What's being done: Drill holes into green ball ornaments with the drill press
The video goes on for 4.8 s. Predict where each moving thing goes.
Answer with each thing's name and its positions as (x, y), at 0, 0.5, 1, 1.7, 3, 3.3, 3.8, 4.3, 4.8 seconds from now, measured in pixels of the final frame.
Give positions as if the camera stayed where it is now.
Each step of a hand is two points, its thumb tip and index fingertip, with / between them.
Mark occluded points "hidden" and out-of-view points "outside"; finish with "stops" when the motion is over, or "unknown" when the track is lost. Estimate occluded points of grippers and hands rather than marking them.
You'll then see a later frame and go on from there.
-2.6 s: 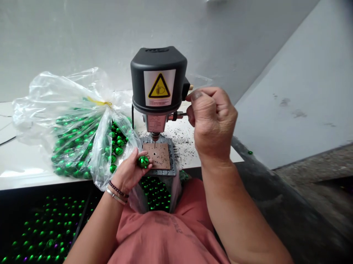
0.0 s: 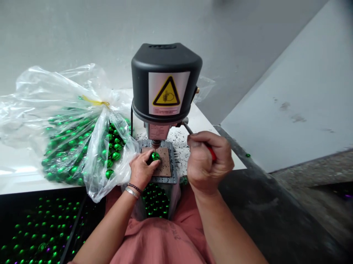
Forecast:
drill press feed lever with red grip: (197, 139) (189, 143) (197, 120) (196, 120) (208, 119) (208, 120) (206, 111) (206, 136) (198, 140)
green ball ornament: (156, 157) (155, 157) (152, 165) hidden hidden hidden hidden hidden hidden
left hand: (158, 160)/(154, 151) (158, 160)/(154, 151) (154, 170)/(151, 159) (122, 150)/(122, 144) (156, 160)/(157, 152) stops
right hand: (195, 144)/(191, 137) (190, 153)/(187, 150) (213, 93)/(198, 99) (215, 98)/(200, 108) (215, 105)/(205, 114) (215, 106)/(203, 115) (217, 75)/(205, 99) (197, 139)/(193, 128) (195, 147)/(189, 141)

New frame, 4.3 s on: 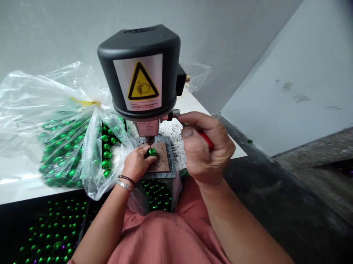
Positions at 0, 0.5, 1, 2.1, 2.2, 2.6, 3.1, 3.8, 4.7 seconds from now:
drill press feed lever with red grip: (193, 128) (187, 134) (185, 120) (186, 105) (186, 106) (189, 106) (185, 91) (186, 92) (181, 129)
green ball ornament: hidden hidden hidden (138, 159) (139, 159) (141, 156) (144, 152) (152, 152) (152, 152)
left hand: (155, 157)/(152, 149) (154, 157)/(152, 150) (154, 157)/(152, 152) (137, 157)/(140, 152) (138, 157)/(140, 153) (139, 151)/(142, 148) (149, 150)/(145, 147) (156, 157)/(153, 148) (156, 157)/(153, 149)
right hand: (185, 132)/(179, 121) (185, 142)/(177, 136) (199, 103)/(188, 99) (196, 65)/(187, 84) (196, 66)/(187, 85) (200, 67)/(188, 87) (190, 30)/(183, 62) (195, 16)/(190, 62) (190, 136)/(183, 146)

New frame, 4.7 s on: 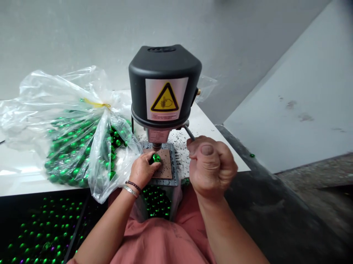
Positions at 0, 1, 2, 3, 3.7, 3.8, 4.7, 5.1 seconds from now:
drill press feed lever with red grip: (194, 140) (196, 107) (199, 108) (204, 105) (200, 106) (200, 109) (202, 138) (198, 143)
green ball ornament: hidden hidden (142, 161) (155, 158) stops
left hand: (160, 163)/(158, 154) (133, 164)/(135, 158) (145, 164)/(142, 154) (157, 161)/(155, 152) (158, 163)/(155, 158) (158, 163)/(155, 160) stops
right hand: (203, 148)/(195, 157) (213, 58)/(202, 83) (221, 60)/(213, 90) (236, 42)/(222, 86) (215, 60)/(220, 88) (216, 68)/(223, 92) (199, 139)/(189, 138) (194, 149)/(188, 138)

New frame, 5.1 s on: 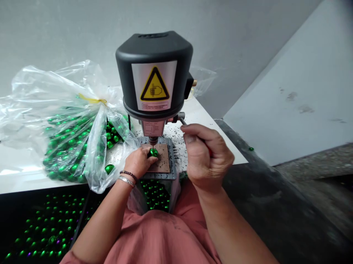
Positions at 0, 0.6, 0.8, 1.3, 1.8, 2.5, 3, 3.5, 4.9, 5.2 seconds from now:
drill press feed lever with red grip: (192, 133) (192, 124) (194, 108) (194, 110) (197, 101) (194, 94) (193, 94) (196, 125) (195, 110) (191, 103)
green ball ornament: (154, 153) (153, 154) (151, 161) hidden hidden hidden hidden hidden hidden hidden
green ball ornament: hidden hidden hidden (142, 160) (144, 154) (148, 151) (154, 152) (154, 153) (152, 154) hidden
left hand: (156, 158)/(152, 156) (156, 158)/(151, 157) (155, 168)/(153, 166) (140, 149)/(144, 154) (145, 153)/(146, 149) (153, 152)/(150, 147) (157, 156)/(156, 148) (157, 156)/(155, 153) (155, 157)/(153, 154) (155, 183)/(156, 168)
right hand: (189, 140)/(182, 129) (199, 120)/(190, 111) (208, 70)/(190, 85) (209, 75)/(193, 92) (208, 55)/(197, 87) (213, 19)/(200, 69) (205, 32)/(209, 70) (191, 129)/(196, 132) (208, 87)/(199, 107) (209, 55)/(205, 87)

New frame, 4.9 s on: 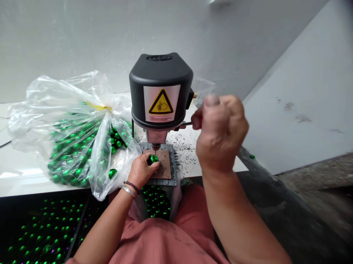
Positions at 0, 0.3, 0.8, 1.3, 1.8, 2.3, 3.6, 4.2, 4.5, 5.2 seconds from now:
drill press feed lever with red grip: (196, 123) (192, 117) (190, 118) (191, 117) (190, 119) (192, 121) (194, 109) (197, 107) (199, 130) (190, 141)
green ball ornament: hidden hidden hidden hidden hidden (115, 154) (151, 158) (155, 159) stops
left hand: (157, 163)/(154, 160) (157, 189)/(157, 175) (119, 175)/(116, 164) (113, 151)/(112, 141) (120, 158)/(123, 148) (119, 152)/(116, 143) (156, 161)/(154, 155) (158, 163)/(157, 158) stops
right hand: (206, 105)/(199, 121) (207, 80)/(204, 104) (208, 85)/(203, 105) (206, 89)/(198, 107) (204, 98)/(197, 111) (206, 104)/(199, 116) (202, 62)/(207, 88) (206, 66)/(206, 91) (197, 132)/(199, 137) (193, 154)/(193, 155)

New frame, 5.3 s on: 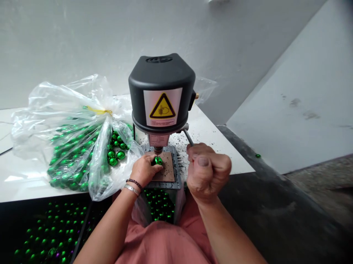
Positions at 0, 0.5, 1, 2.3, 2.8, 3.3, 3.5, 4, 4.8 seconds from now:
drill press feed lever with red grip: (192, 144) (199, 121) (197, 123) (197, 111) (201, 117) (196, 141) (194, 143) (192, 145) (193, 117)
green ball ornament: (158, 161) (155, 168) hidden hidden hidden hidden hidden hidden hidden
green ball ornament: hidden hidden (143, 178) (156, 161) (158, 162) (158, 161) (158, 161) (158, 162) hidden
left hand: (161, 167)/(160, 163) (159, 173)/(157, 171) (138, 156)/(149, 164) (160, 166)/(157, 157) (161, 166)/(159, 157) (161, 166)/(159, 158) (162, 166)/(158, 157) (161, 166)/(159, 157) (151, 181)/(151, 166)
right hand: (195, 161)/(196, 162) (215, 90)/(209, 111) (216, 89)/(210, 111) (207, 62)/(215, 88) (209, 85)/(211, 105) (193, 153)/(197, 154) (193, 156)/(195, 155) (198, 161)/(195, 163) (208, 82)/(207, 103)

